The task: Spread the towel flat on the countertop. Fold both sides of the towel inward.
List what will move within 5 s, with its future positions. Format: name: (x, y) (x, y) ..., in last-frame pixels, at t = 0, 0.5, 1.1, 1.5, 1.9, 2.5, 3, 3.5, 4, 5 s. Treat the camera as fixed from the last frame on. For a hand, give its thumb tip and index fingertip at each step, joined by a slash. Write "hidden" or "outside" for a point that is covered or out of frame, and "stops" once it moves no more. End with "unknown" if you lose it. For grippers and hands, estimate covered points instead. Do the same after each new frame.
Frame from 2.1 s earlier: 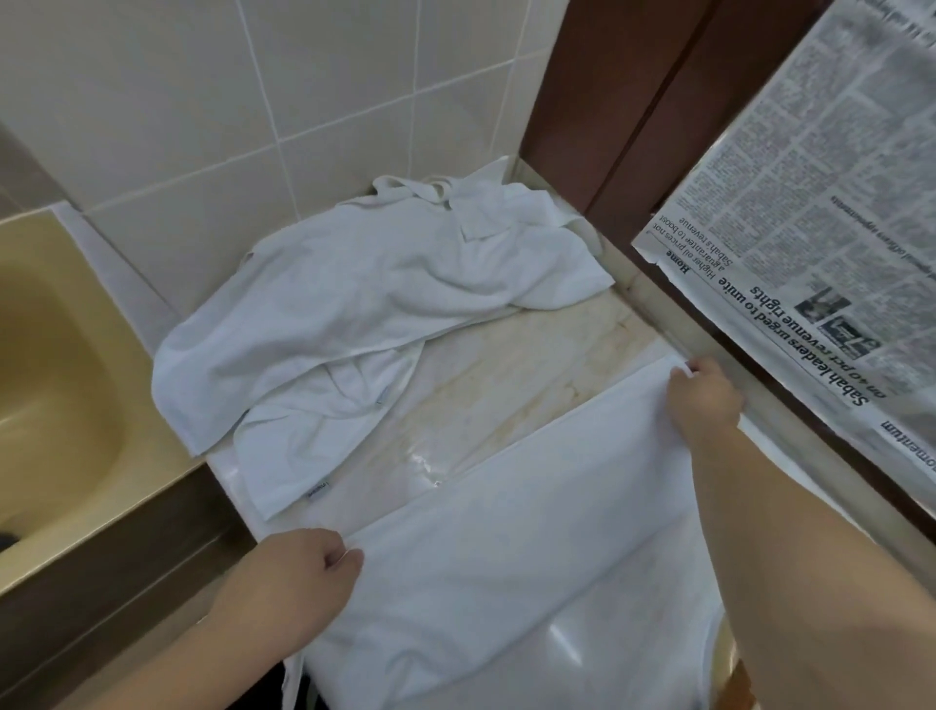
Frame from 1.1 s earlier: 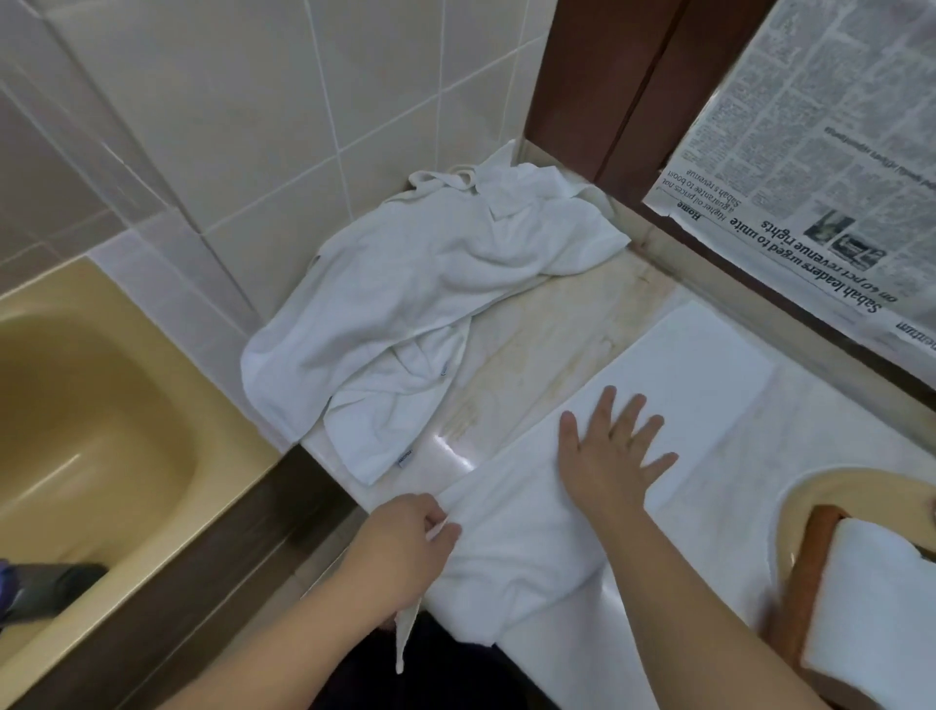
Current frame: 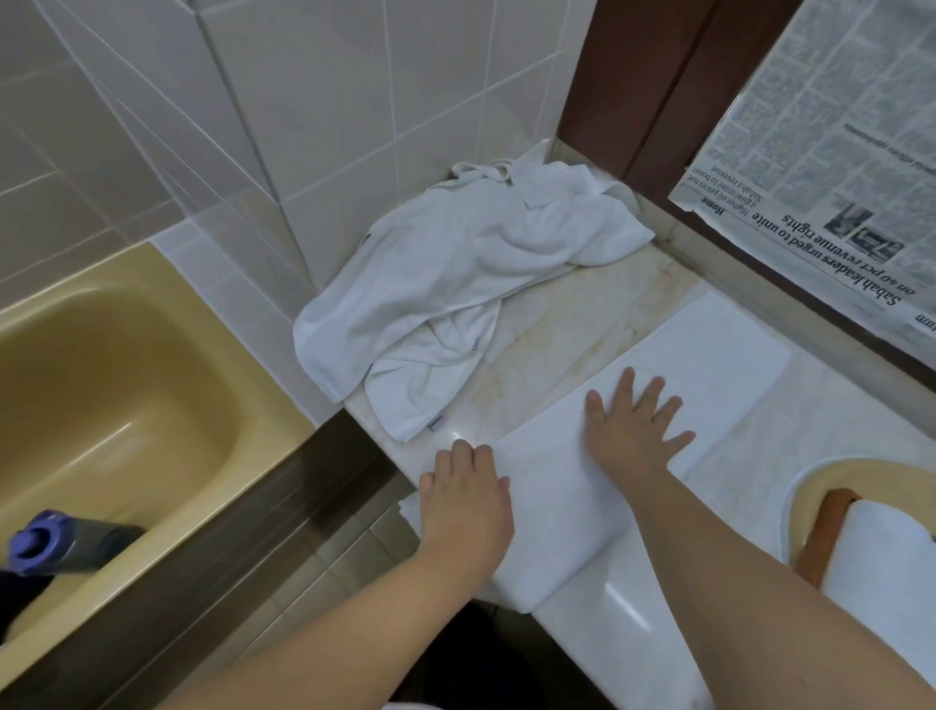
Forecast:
white hand towel: (600, 447) (623, 447) (623, 454) (619, 448) (614, 441) (625, 435) (622, 440) (652, 437) (655, 437) (671, 426)
left hand: (502, 479)/(487, 462) (487, 484)/(476, 484) (487, 472)/(477, 485) (468, 464)/(461, 475) (610, 494)/(550, 425) (618, 513)/(553, 423) (622, 509)/(553, 423) (651, 526)/(618, 432) (657, 519)/(625, 428) (545, 542)/(561, 486)
right hand: (593, 397)/(625, 376) (596, 409)/(594, 377) (576, 409)/(577, 407) (571, 399)/(573, 401) (574, 398)/(574, 374) (673, 342)/(681, 310) (607, 392)/(638, 356) (671, 362)/(687, 329) (627, 400)/(644, 361) (591, 576)/(603, 546)

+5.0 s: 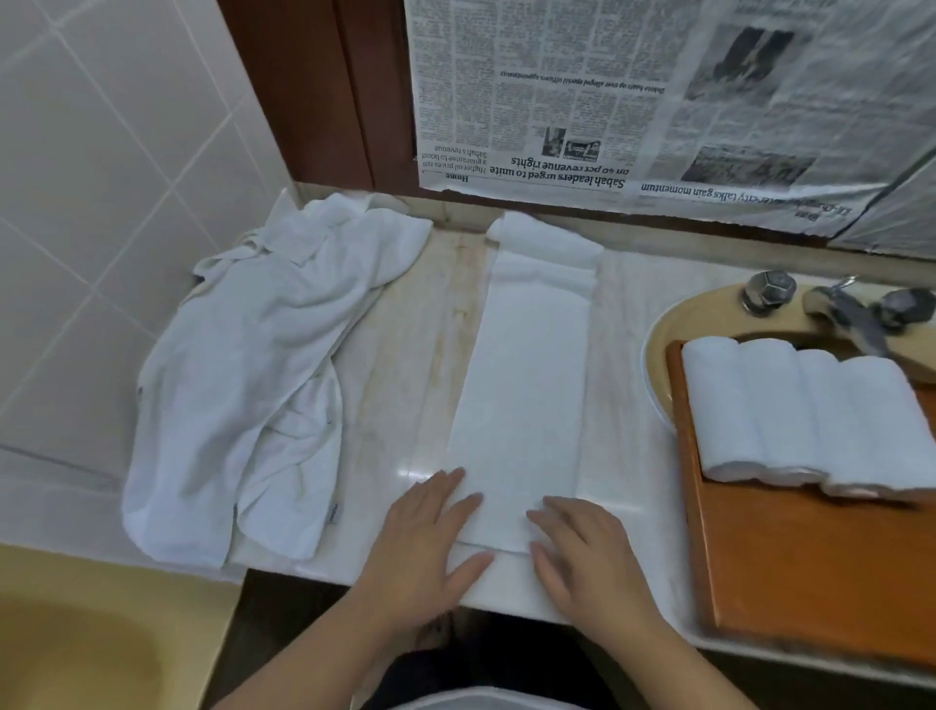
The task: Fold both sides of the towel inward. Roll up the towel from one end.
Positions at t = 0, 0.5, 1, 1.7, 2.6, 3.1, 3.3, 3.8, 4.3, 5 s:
white hand towel: (526, 384) (516, 433) (520, 423) (520, 409) (522, 399) stops
left hand: (486, 553)/(474, 493) (417, 649)/(452, 597) (445, 551)/(461, 538) (448, 545)/(465, 533) (450, 519)/(462, 516) (445, 535)/(471, 529) (475, 561)/(481, 540) (478, 522)/(483, 520) (468, 555)/(472, 528) (469, 516)/(464, 520)
right hand: (538, 552)/(534, 519) (545, 645)/(536, 616) (556, 578)/(544, 562) (570, 578)/(556, 563) (580, 548)/(561, 537) (573, 565)/(539, 532) (539, 569)/(535, 531) (551, 534)/(541, 524) (545, 590)/(544, 553) (566, 531)/(565, 534)

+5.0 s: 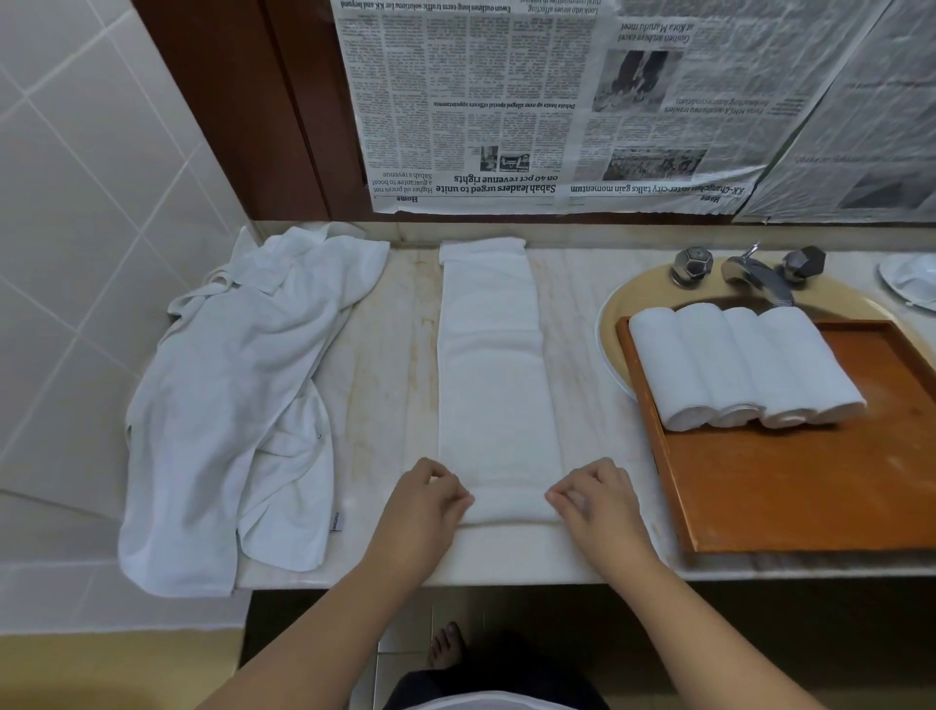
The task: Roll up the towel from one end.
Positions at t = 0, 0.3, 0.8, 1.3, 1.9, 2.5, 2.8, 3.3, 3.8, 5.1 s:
left hand: (465, 497)/(461, 502) (456, 520)/(460, 494) (450, 482)/(452, 482) (458, 518)/(458, 496) (455, 511)/(465, 496) (461, 468)/(474, 466) (460, 482)/(467, 473) (505, 530)/(500, 485) (520, 498)/(497, 480) (494, 449)/(479, 441)
right hand: (554, 495)/(554, 498) (560, 528)/(557, 504) (561, 489)/(563, 493) (563, 528)/(559, 506) (569, 541)/(553, 510) (560, 481)/(545, 474) (553, 480)/(545, 474) (521, 529)/(529, 482) (535, 483)/(549, 481) (547, 477)/(551, 455)

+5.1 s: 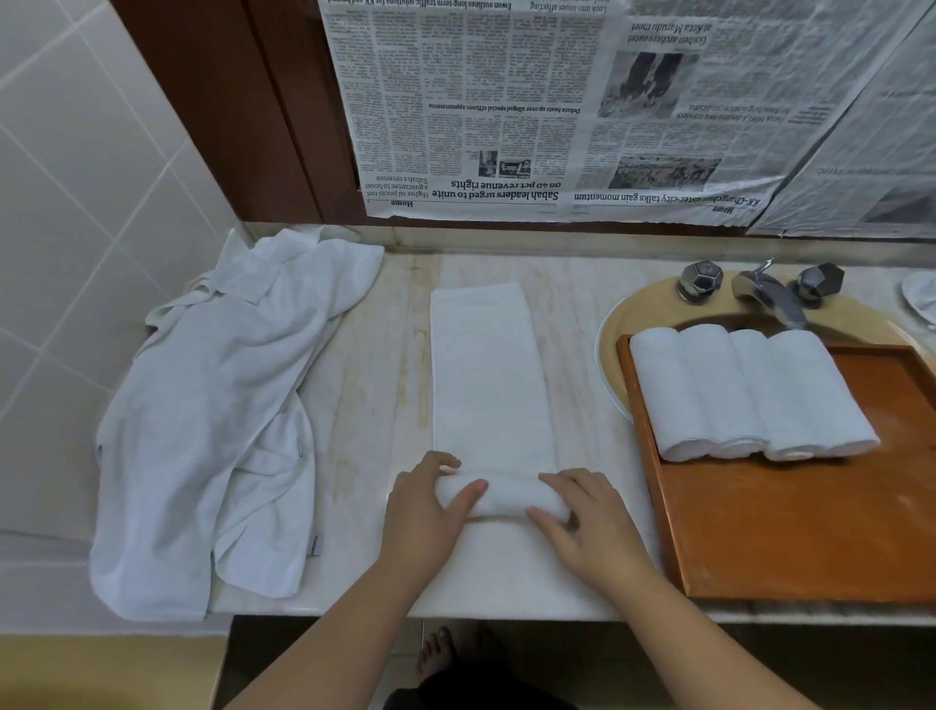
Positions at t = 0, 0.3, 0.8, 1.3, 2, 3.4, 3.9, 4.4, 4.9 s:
white hand towel: (490, 410) (496, 414) (495, 414) (497, 413) (497, 408) (507, 446) (508, 436) (507, 436) (506, 427)
left hand: (480, 477)/(465, 467) (463, 498)/(459, 479) (463, 499)/(462, 478) (451, 470)/(461, 464) (466, 492)/(454, 472) (478, 524)/(461, 485) (479, 466)/(468, 460) (485, 508)/(473, 470) (467, 447)/(470, 449)
right hand: (535, 508)/(542, 482) (541, 482)/(538, 482) (542, 502)/(544, 491) (554, 479)/(540, 469) (545, 505)/(547, 481) (548, 519)/(555, 485) (561, 457)/(563, 467) (544, 511)/(553, 480) (558, 451)/(548, 461)

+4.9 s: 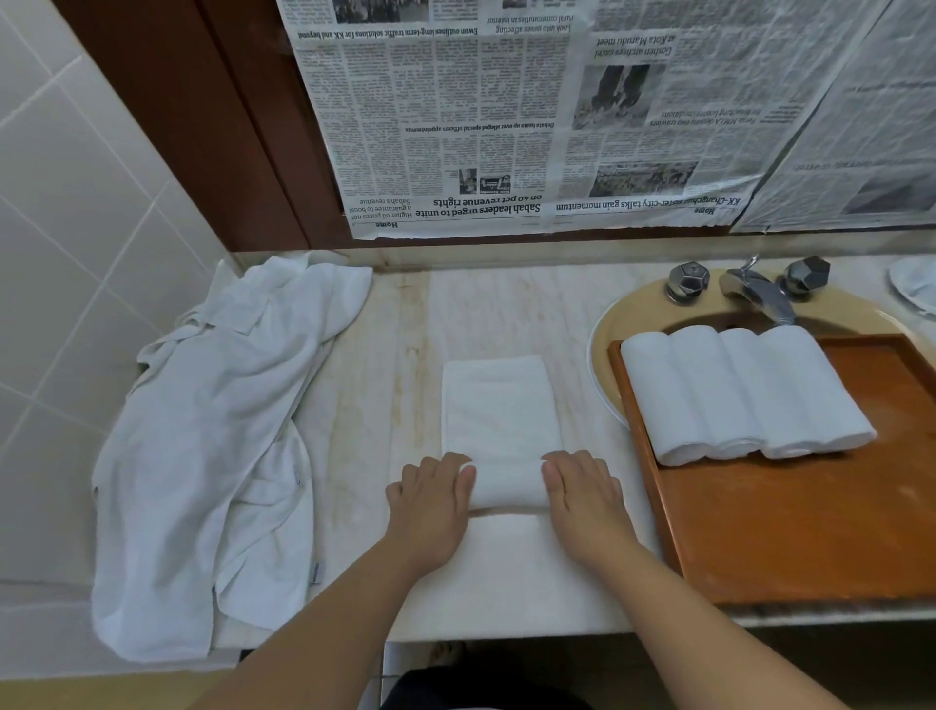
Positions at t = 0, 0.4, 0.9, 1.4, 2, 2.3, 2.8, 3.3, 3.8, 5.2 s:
white hand towel: (502, 442) (504, 437) (505, 472) (508, 476) (503, 465) (506, 459) (505, 461) (506, 447) (508, 444) (520, 473)
left hand: (464, 465)/(467, 466) (465, 469)/(473, 454) (466, 521)/(483, 493) (488, 517)/(477, 493) (477, 479)/(467, 470) (473, 466)/(458, 466) (480, 510)/(462, 472) (465, 439)/(468, 436) (463, 432)/(457, 441) (480, 442)/(466, 445)
right hand: (555, 464)/(546, 473) (552, 468)/(548, 458) (559, 502)/(552, 489) (534, 526)/(547, 501) (550, 472)/(544, 481) (547, 454)/(561, 465) (540, 499)/(554, 481) (548, 438)/(547, 443) (557, 437)/(559, 449) (565, 447)/(576, 462)

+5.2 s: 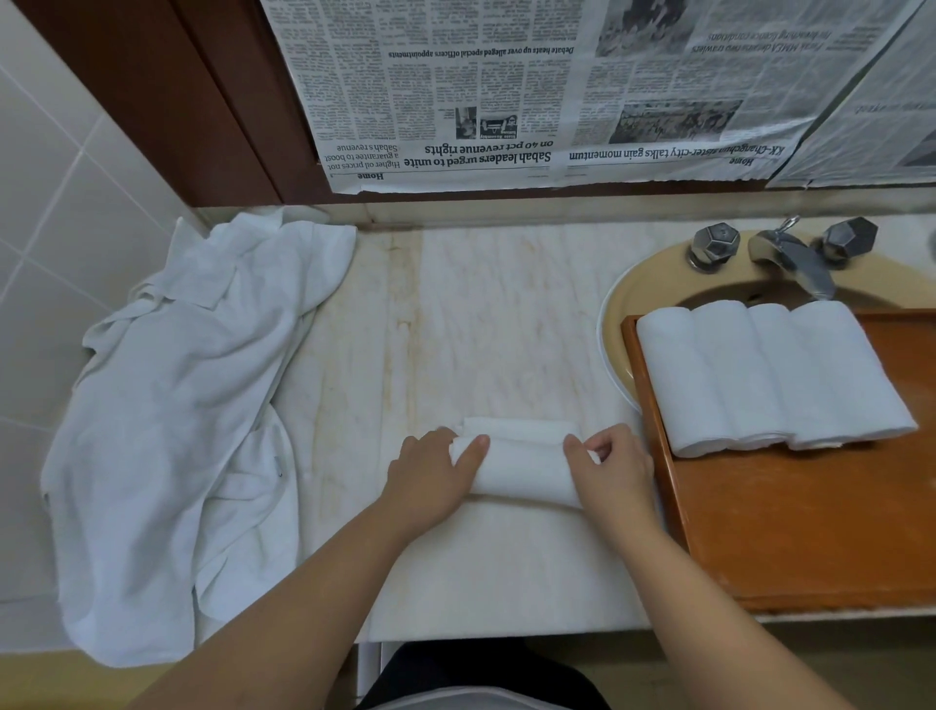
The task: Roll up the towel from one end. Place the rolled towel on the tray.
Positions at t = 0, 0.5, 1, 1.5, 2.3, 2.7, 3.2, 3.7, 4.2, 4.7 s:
white hand towel: (522, 466) (525, 464) (525, 447) (519, 427) (532, 481) (682, 417) (841, 359) outside (919, 369) (912, 375)
left hand: (478, 433)/(463, 433) (494, 489)/(479, 446) (492, 432)/(486, 421) (488, 401)/(486, 397) (491, 480)/(500, 449) (612, 382)/(632, 344) (776, 356)/(811, 276) (767, 402)/(725, 346) (764, 403)/(733, 346) (768, 402)/(735, 346)
right hand: (572, 436)/(584, 452) (579, 435)/(584, 448) (574, 377)/(588, 417) (538, 458)/(555, 405) (543, 518)/(567, 477) (669, 362)/(637, 419) (861, 301)/(780, 346) outside (913, 345)/(916, 358) (904, 355)/(920, 361)

